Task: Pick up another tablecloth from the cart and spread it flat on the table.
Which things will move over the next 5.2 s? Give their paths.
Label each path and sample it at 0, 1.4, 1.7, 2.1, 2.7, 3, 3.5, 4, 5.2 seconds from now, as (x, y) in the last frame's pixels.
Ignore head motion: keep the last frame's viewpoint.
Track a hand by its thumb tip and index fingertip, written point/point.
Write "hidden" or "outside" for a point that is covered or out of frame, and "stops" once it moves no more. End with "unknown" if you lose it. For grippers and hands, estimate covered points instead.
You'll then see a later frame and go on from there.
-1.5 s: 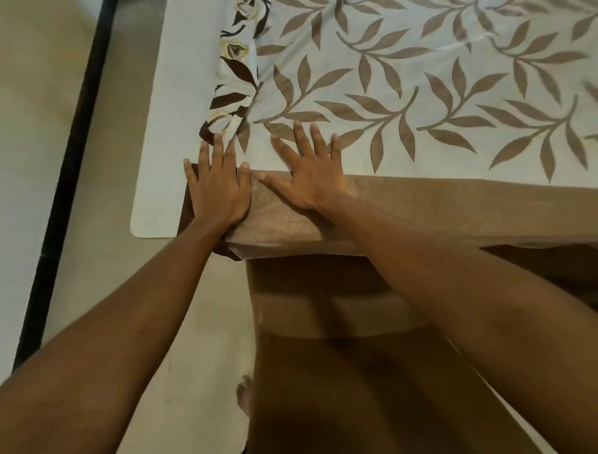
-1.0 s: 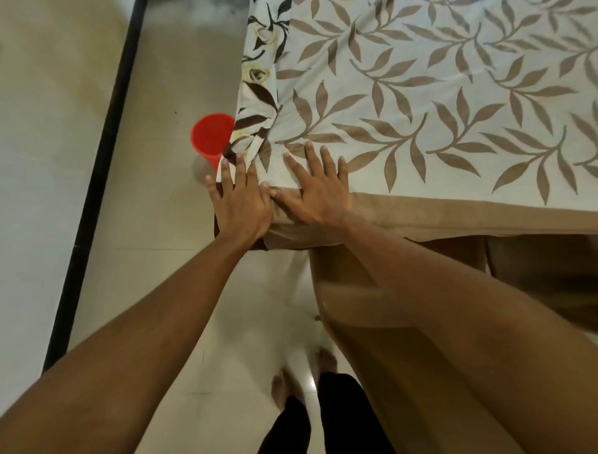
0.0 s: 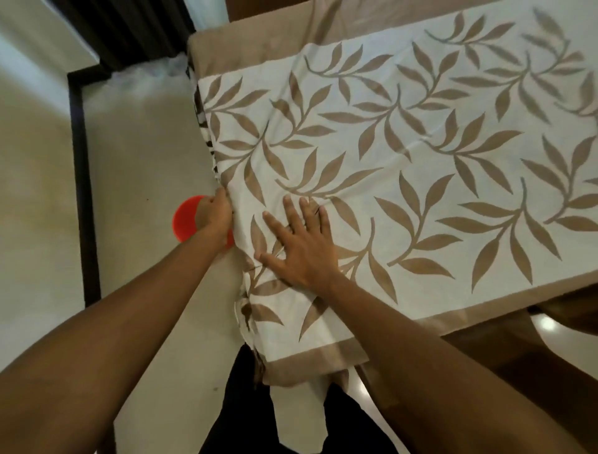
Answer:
white and brown leaf-patterned tablecloth: (402, 178) (309, 107) (284, 92) (272, 77) (345, 137) (338, 139) (351, 162) (383, 170) (399, 207)
left hand: (221, 189)/(228, 202) (168, 71)/(179, 76) (145, 40)/(146, 40) outside (257, 101)/(257, 89) (259, 135)/(259, 114) (249, 217)/(247, 191) (251, 222)/(243, 192) (297, 277)/(283, 239)
right hand: (260, 250)/(270, 210) (180, 62)/(194, 41) (170, 52)/(192, 42) (148, 20)/outside (379, 28)/outside (231, 169)/(244, 165) (235, 279)/(244, 256) (373, 300)/(373, 293) (382, 329)/(376, 290)

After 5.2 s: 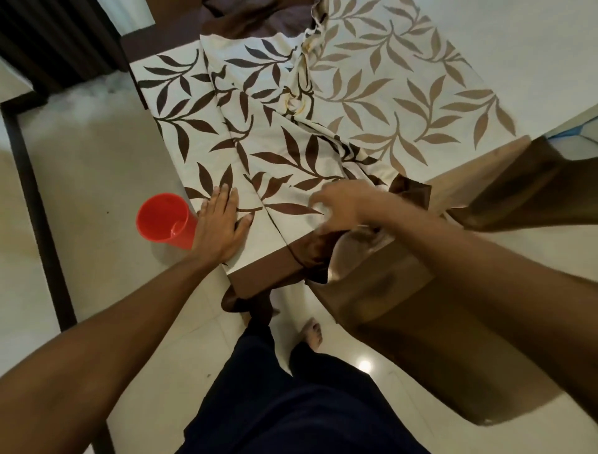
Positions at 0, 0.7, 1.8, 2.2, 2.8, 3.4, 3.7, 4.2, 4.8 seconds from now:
white and brown leaf-patterned tablecloth: (313, 136) (314, 124) (283, 110) (287, 90) (293, 99) (290, 101) (273, 103) (314, 112) (334, 108)
left hand: (248, 214)/(232, 188) (259, 215)/(251, 192) (223, 26)/(219, 16) (223, 21)/(218, 10) (222, 21)/(217, 10) (248, 27)/(248, 8) (320, 119)/(318, 100) (346, 165)/(343, 145) (405, 194)/(377, 158)
right hand: (317, 230)/(311, 207) (393, 160)/(399, 146) (263, 25)/(263, 25) (301, 3)/outside (356, 6)/outside (358, 39)/(370, 31) (320, 123)/(326, 116) (386, 170)/(384, 152) (452, 179)/(442, 159)

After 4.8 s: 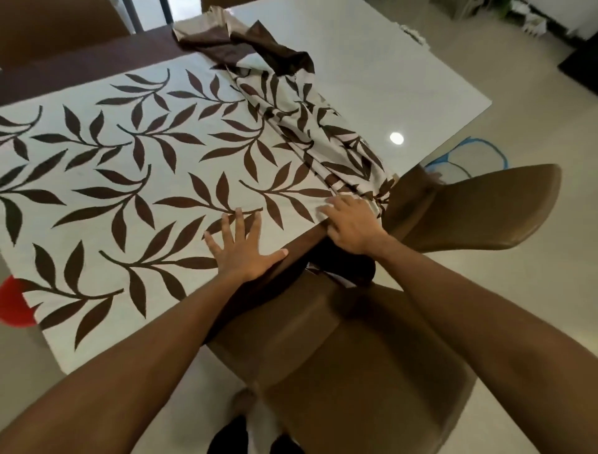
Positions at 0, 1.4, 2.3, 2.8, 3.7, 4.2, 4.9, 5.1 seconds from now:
white and brown leaf-patterned tablecloth: (196, 168) (300, 131) (374, 96) (379, 92) (358, 106) (345, 100) (343, 87) (338, 81)
left hand: (287, 249)/(256, 212) (358, 150)/(334, 140) (410, 148)/(391, 143) (432, 127)/(407, 119) (402, 95)/(379, 95) (392, 92)/(366, 92) (368, 68)/(354, 64) (351, 49)/(334, 47)
right hand: (329, 227)/(319, 207) (415, 122)/(406, 115) (456, 93)/(447, 87) (468, 78)/(456, 70) (396, 68)/(379, 65) (389, 40)/(383, 38) (373, 26)/(366, 28) (352, 20)/(344, 21)

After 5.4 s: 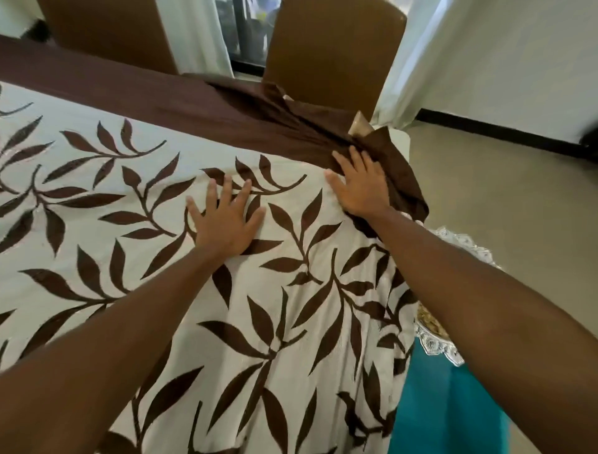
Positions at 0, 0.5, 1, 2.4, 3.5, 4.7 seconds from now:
white and brown leaf-patterned tablecloth: (168, 243) (176, 239) (203, 241) (196, 235) (199, 239) (207, 251)
left hand: (263, 206)/(247, 180) (262, 204)/(245, 179) (270, 197)/(252, 181) (307, 181)/(295, 161) (311, 183)/(295, 157) (282, 166)/(255, 148)
right hand: (331, 171)/(338, 154) (367, 151)/(374, 141) (423, 158)/(410, 152) (319, 139)/(323, 129) (412, 161)/(415, 168) (356, 170)/(357, 149)

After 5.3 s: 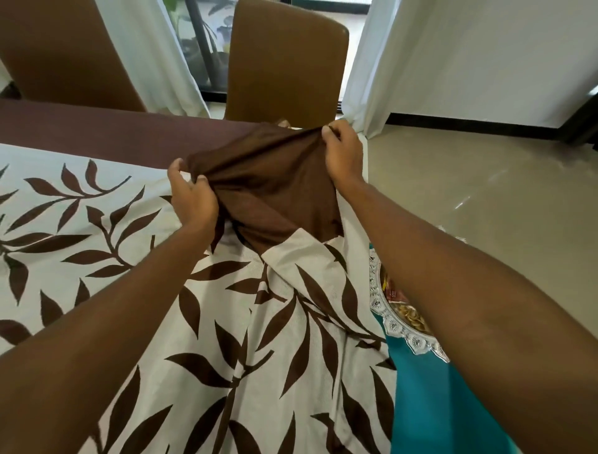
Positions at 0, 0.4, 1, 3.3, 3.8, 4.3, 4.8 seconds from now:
white and brown leaf-patterned tablecloth: (173, 276) (185, 271) (190, 271) (247, 264) (242, 264) (229, 267) (228, 266)
left hand: (198, 178)/(179, 159) (269, 172)/(248, 156) (296, 199)/(270, 175) (365, 224)/(349, 195) (363, 223)/(347, 195) (363, 224)/(347, 195) (362, 223)/(338, 189)
right hand: (325, 131)/(323, 138) (360, 120)/(366, 113) (329, 177)/(348, 155) unknown

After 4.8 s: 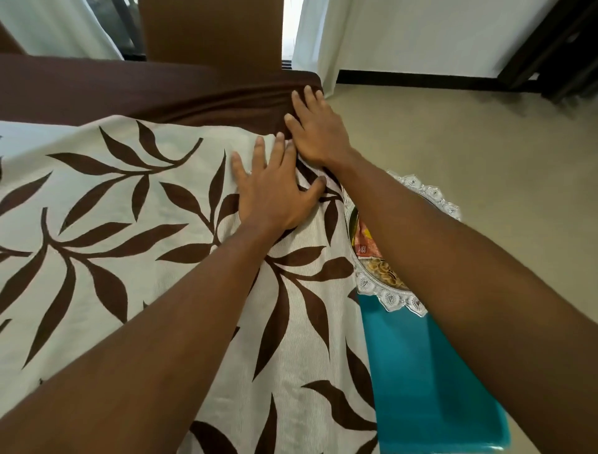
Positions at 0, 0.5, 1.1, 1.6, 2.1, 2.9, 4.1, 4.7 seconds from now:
white and brown leaf-patterned tablecloth: (163, 248) (147, 260) outside outside outside outside outside outside
left hand: (324, 173)/(291, 136) (333, 251)/(317, 203) outside/(271, 377) outside/(325, 427) outside/(304, 450) outside outside outside
right hand: (291, 114)/(298, 91) (288, 99)/(308, 78) (230, 224)/(245, 193) (300, 387)/(311, 336) outside outside outside outside

